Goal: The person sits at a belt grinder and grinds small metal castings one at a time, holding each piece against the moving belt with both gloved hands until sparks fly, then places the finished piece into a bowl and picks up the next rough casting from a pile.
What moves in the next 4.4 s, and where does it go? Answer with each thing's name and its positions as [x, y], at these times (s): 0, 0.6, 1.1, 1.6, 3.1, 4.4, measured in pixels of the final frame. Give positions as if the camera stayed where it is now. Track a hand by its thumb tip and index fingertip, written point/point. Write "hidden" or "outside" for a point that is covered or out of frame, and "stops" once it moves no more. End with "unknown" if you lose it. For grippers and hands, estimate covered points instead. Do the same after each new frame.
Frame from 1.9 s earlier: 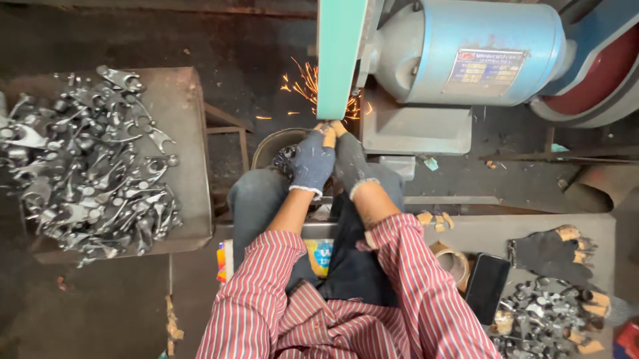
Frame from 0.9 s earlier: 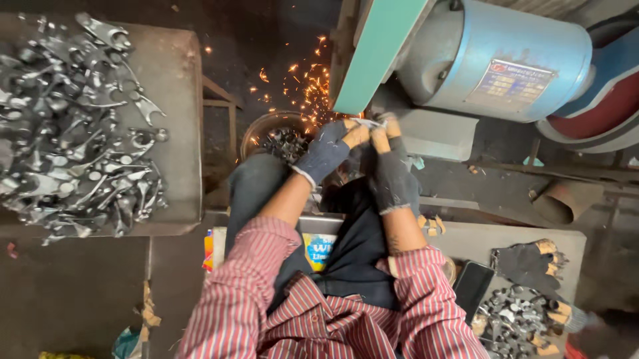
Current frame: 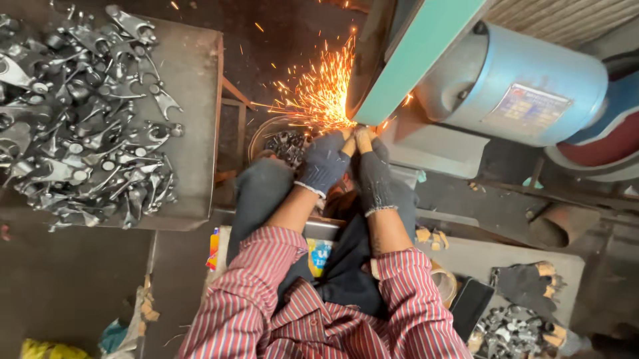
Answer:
forked metal casting: [357, 129] [361, 128] [359, 125] [376, 131] [358, 165] [350, 142]
left hand: [355, 141]/[352, 135] [350, 137]/[360, 134] [356, 128]/[356, 133] [374, 135]/[371, 136] [349, 185]/[358, 149] [352, 142]/[360, 140]
right hand: [363, 130]/[351, 130] [353, 129]/[349, 134] [367, 131]/[360, 132] [384, 137]/[374, 133] [344, 175]/[365, 144] [347, 158]/[348, 143]

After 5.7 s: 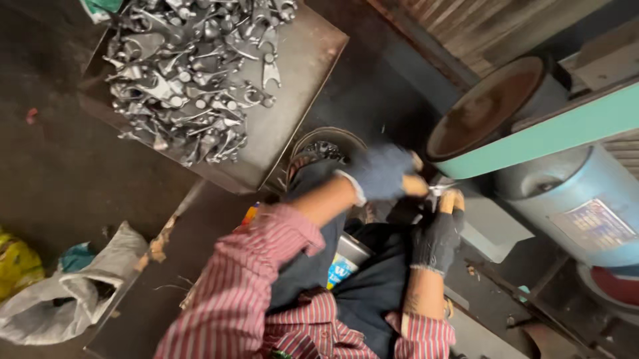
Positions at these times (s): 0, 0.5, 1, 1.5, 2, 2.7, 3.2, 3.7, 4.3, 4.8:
forked metal casting: [271, 72] [271, 72] [400, 207] [404, 169] [420, 170] [424, 177] [419, 171] [423, 171] [414, 170] [418, 175]
left hand: [411, 185]/[412, 178] [334, 105]/[330, 101] [397, 213]/[397, 202] [398, 173]/[400, 172] [415, 171]/[411, 171] [407, 187]/[410, 179] [404, 179]/[400, 173] [403, 176]/[413, 186] [411, 167]/[411, 165] [416, 174]/[412, 173]
right hand: [456, 193]/[446, 188] [351, 202]/[355, 188] [408, 206]/[388, 203] [413, 174]/[400, 171] [423, 179]/[413, 173] [417, 184]/[416, 177] [421, 174]/[407, 170] [418, 175]/[410, 175] [420, 171]/[414, 164] [430, 182]/[423, 175]

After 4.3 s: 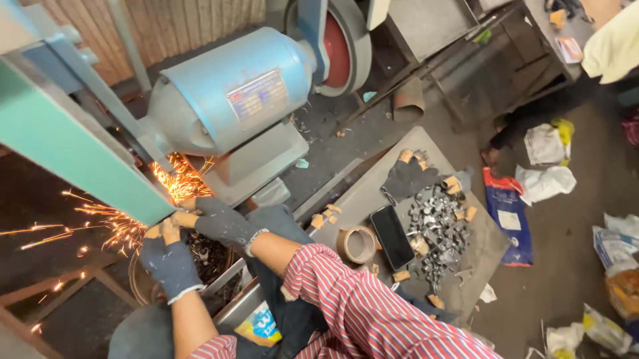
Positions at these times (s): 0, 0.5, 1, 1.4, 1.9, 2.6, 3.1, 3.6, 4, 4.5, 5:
forked metal casting: [178, 213] [185, 210] [194, 249] [180, 223] [182, 255] [183, 227] [186, 226] [194, 225] [183, 205] [178, 205] hidden
forked metal casting: outside outside outside outside outside outside outside outside outside outside [122, 319]
left hand: [169, 220]/[172, 215] [183, 212]/[186, 210] [209, 269]/[192, 237] [190, 232]/[182, 221] [196, 257]/[180, 230] [207, 238]/[204, 221] [195, 225]/[197, 215] [209, 237]/[192, 213] [190, 206]/[186, 206] [204, 197]/[205, 200] [44, 344]/[18, 335]
right hand: [172, 218]/[168, 216] [191, 207]/[186, 207] [208, 283]/[199, 262] [174, 241]/[165, 232] [184, 266]/[161, 237] [198, 248]/[187, 237] [187, 235]/[177, 227] [201, 222]/[197, 228] [190, 202]/[191, 210] [203, 173]/[189, 180] [180, 309]/[171, 284]

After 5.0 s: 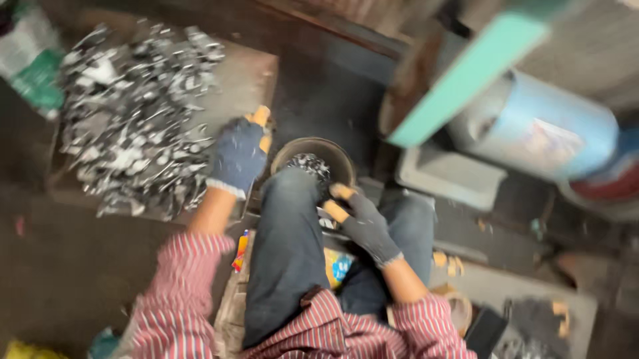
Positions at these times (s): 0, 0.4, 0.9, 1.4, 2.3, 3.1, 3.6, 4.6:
forked metal casting: [295, 171] [355, 197] [336, 183] [363, 197] [362, 206] [378, 151] [398, 155] [388, 154]
left hand: [268, 138]/[267, 121] [354, 202]/[349, 191] [341, 193]/[343, 191] [363, 220]/[367, 209] [362, 217]/[365, 208] [375, 158]/[377, 158] [393, 156]/[391, 156] [380, 165]/[373, 164]
right hand: [330, 203]/[337, 185] [370, 197]/[367, 185] [358, 190]/[353, 179] [375, 192]/[361, 197] [372, 214]/[358, 205] [385, 162]/[379, 162] [402, 159]/[393, 157] [386, 156]/[379, 159]

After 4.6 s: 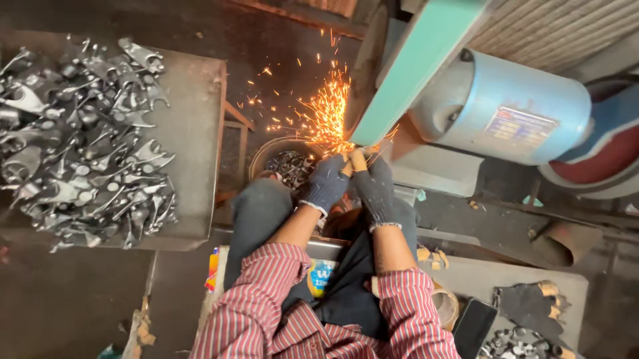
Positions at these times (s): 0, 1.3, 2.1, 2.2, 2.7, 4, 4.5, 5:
forked metal casting: [357, 151] [369, 150] [361, 173] [354, 161] [351, 157] [347, 168] [360, 168] [379, 158]
left hand: [352, 161]/[346, 160] [367, 153]/[364, 153] [361, 194]/[367, 173] [356, 164]/[366, 163] [356, 177]/[363, 161] [345, 168]/[354, 160] [353, 181]/[354, 157] [372, 172]/[362, 167]
right hand: [355, 153]/[349, 156] [378, 155]/[370, 155] [359, 192]/[356, 167] [353, 181]/[351, 159] [346, 169]/[343, 154] [351, 160]/[344, 163] [360, 173]/[352, 172] [383, 163]/[375, 162]

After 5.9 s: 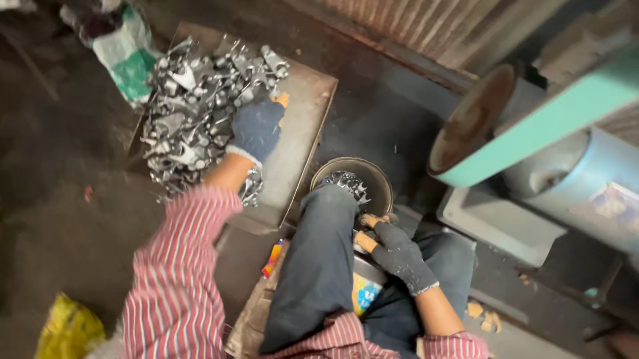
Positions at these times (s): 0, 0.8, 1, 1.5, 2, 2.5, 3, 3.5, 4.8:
forked metal casting: hidden [425, 184] [429, 187] [445, 192] [444, 208] [438, 188] [444, 193] [435, 184] [448, 215]
left hand: [280, 120]/[281, 111] [417, 190]/[417, 183] [416, 191]/[418, 190] [437, 194]/[433, 192] [429, 218]/[429, 208] [431, 195]/[425, 191] [425, 200]/[430, 198] [425, 184]/[426, 185] [433, 233]/[443, 214]
right hand: [360, 236]/[366, 216] [423, 181]/[408, 180] [427, 197]/[421, 194] [446, 196]/[435, 196] [436, 209]/[443, 199] [435, 193]/[429, 193] [436, 194]/[427, 194] [432, 189]/[427, 188] [436, 232]/[437, 204]

